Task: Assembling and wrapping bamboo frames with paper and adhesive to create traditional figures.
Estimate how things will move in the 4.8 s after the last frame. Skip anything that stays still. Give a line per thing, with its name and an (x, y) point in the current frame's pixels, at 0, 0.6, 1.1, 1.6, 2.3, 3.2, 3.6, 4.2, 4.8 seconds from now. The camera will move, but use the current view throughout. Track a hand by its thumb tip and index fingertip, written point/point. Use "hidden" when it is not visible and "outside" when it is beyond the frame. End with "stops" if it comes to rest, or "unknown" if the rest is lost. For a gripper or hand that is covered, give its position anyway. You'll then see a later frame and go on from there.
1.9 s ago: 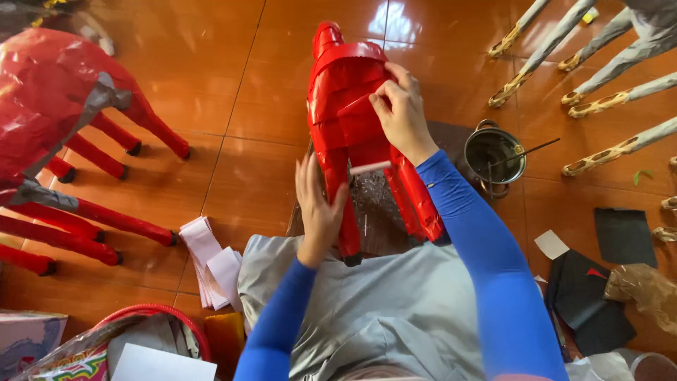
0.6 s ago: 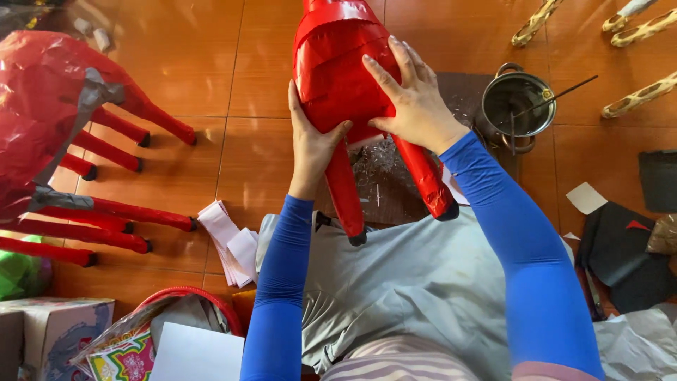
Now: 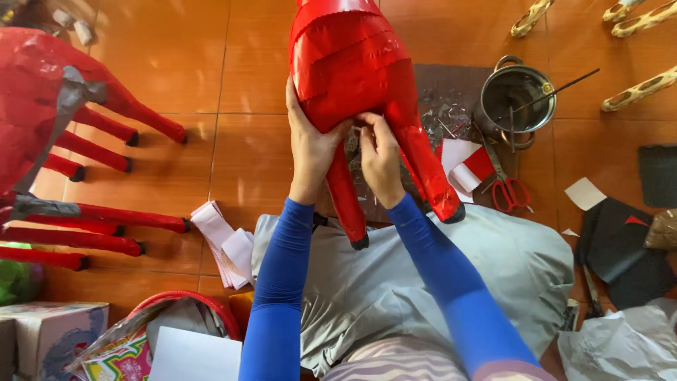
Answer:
red paper-covered horse figure: (349, 69) (338, 62) (327, 55) (321, 50) (331, 54) (337, 56) (337, 58) (332, 59) (335, 66)
left hand: (351, 120)/(287, 80) (338, 142)/(319, 124) (330, 131)/(320, 119) (326, 129)/(318, 118) (337, 139)/(322, 122) (339, 142)/(325, 130) stops
right hand: (362, 132)/(357, 115) (341, 108)/(341, 104) (344, 86)/(346, 83) (350, 81)/(351, 73) (341, 93)/(343, 80) (345, 102)/(341, 90) (369, 94)/(350, 87) (343, 121)/(342, 105) (362, 100)/(358, 85)

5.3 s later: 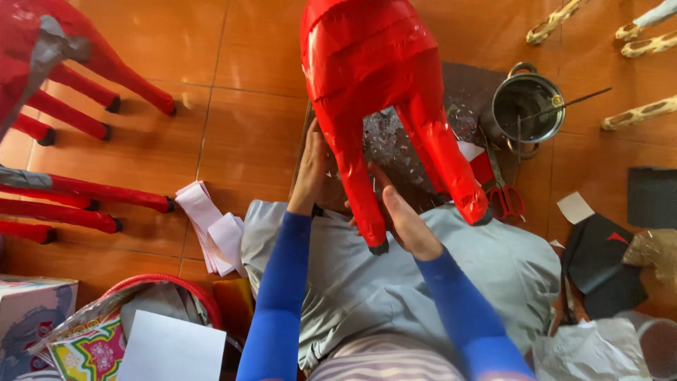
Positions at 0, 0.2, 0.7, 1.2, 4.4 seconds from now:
red paper-covered horse figure: (370, 61) (390, 65) (438, 95) (450, 104) hidden
left hand: (323, 132)/(330, 116) (368, 183)/(356, 162) (328, 168)/(311, 154) (338, 168)/(325, 158) unknown
right hand: (391, 183)/(362, 168) (358, 221)/(368, 163) (432, 193)/(438, 173) (427, 177)/(434, 163) (319, 166)/(323, 152)

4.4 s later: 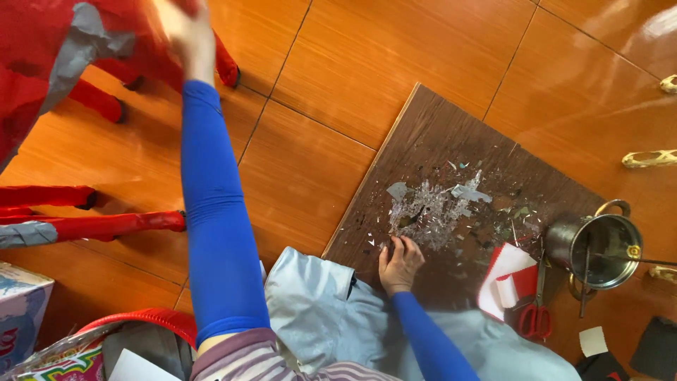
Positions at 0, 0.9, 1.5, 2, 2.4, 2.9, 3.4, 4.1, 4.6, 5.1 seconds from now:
stack of pale pink paper strips: (246, 299) (246, 299) (246, 299) (246, 299) (246, 299) (246, 299) (246, 299) (246, 299) (246, 299) (230, 295)
right hand: (383, 249)/(394, 236) (378, 253)/(390, 240) (452, 350)/(452, 342) outside outside outside outside outside (564, 373)/(574, 370) (502, 334)/(502, 323)

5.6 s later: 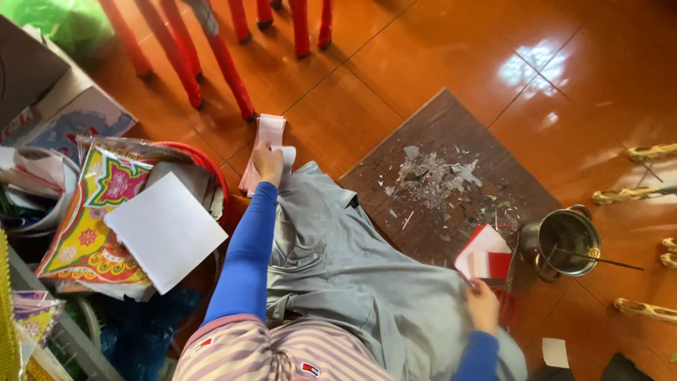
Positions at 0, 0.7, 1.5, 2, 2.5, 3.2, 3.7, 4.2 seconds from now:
long red-and-white paper strip: (271, 159) (423, 226) (460, 278) (486, 362) outside (434, 320) stops
stack of pale pink paper strips: (264, 143) (279, 150) stops
left hand: (278, 148)/(269, 138) (418, 284)/(436, 278) (340, 312)/(351, 315) (353, 318)/(369, 330) (446, 316)/(464, 333) (439, 215)/(430, 215) (439, 221)/(430, 223) (438, 215)/(431, 216)
right hand: (468, 289)/(473, 278) (468, 281)/(428, 253) (523, 282)/(545, 265) outside outside outside unknown

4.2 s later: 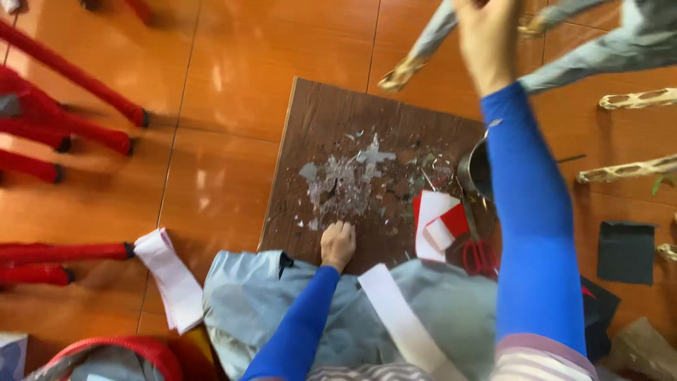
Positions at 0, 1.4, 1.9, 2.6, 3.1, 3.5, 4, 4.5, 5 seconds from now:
bamboo horse frame with grey paper: (571, 42) (398, 158) (395, 160) (392, 149) (390, 151) (414, 146) (413, 143) (320, 147) (331, 125)
left hand: (353, 226)/(348, 232) (324, 227)/(309, 209) (320, 226)/(313, 211) (328, 229)/(319, 218) (327, 231)/(319, 221) (329, 239)/(316, 219) (238, 237)/(219, 223) (241, 246)/(237, 240) (275, 280)/(266, 270)
right hand: (436, 7)/(445, 8) (409, 219)/(430, 203) (427, 226)/(434, 219) (440, 174)/(436, 166) (437, 174)/(430, 166) (428, 241)/(431, 228) (373, 245)/(383, 224) (336, 240)/(331, 234) outside

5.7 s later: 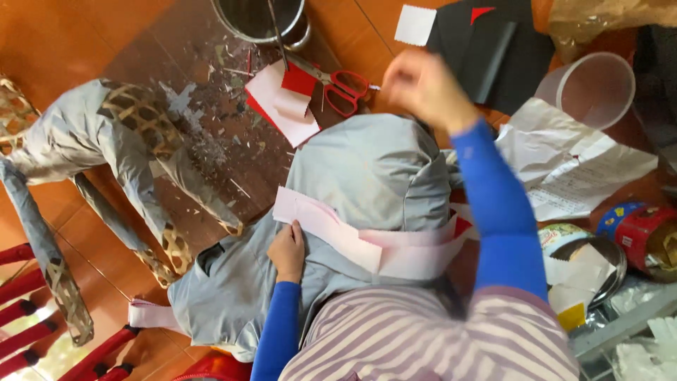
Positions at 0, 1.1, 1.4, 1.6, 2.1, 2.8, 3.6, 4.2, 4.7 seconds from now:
bamboo horse frame with grey paper: (90, 127) (90, 127) (90, 127) (90, 127) (90, 127) (90, 127) (118, 155) (123, 155) (120, 160)
small black paper sheet: hidden (318, 164) (280, 229) (258, 236) (234, 235) (208, 239) (242, 236) (256, 234) (247, 237)
left hand: (296, 222)/(294, 237) (307, 209)/(310, 196) (284, 231)/(297, 233) (245, 252)/(258, 237) (208, 249)/(217, 231) (214, 237)/(205, 228) (225, 222)/(203, 216) (229, 223)/(228, 202) (230, 222)/(226, 208)
right hand: (398, 92)/(394, 89) (321, 209)/(322, 203) (283, 283)/(268, 270) (261, 241)/(244, 215) (256, 244)/(216, 236) (200, 233)/(204, 226) (222, 233)/(213, 219) (243, 210)/(230, 203) (254, 244)/(261, 244)

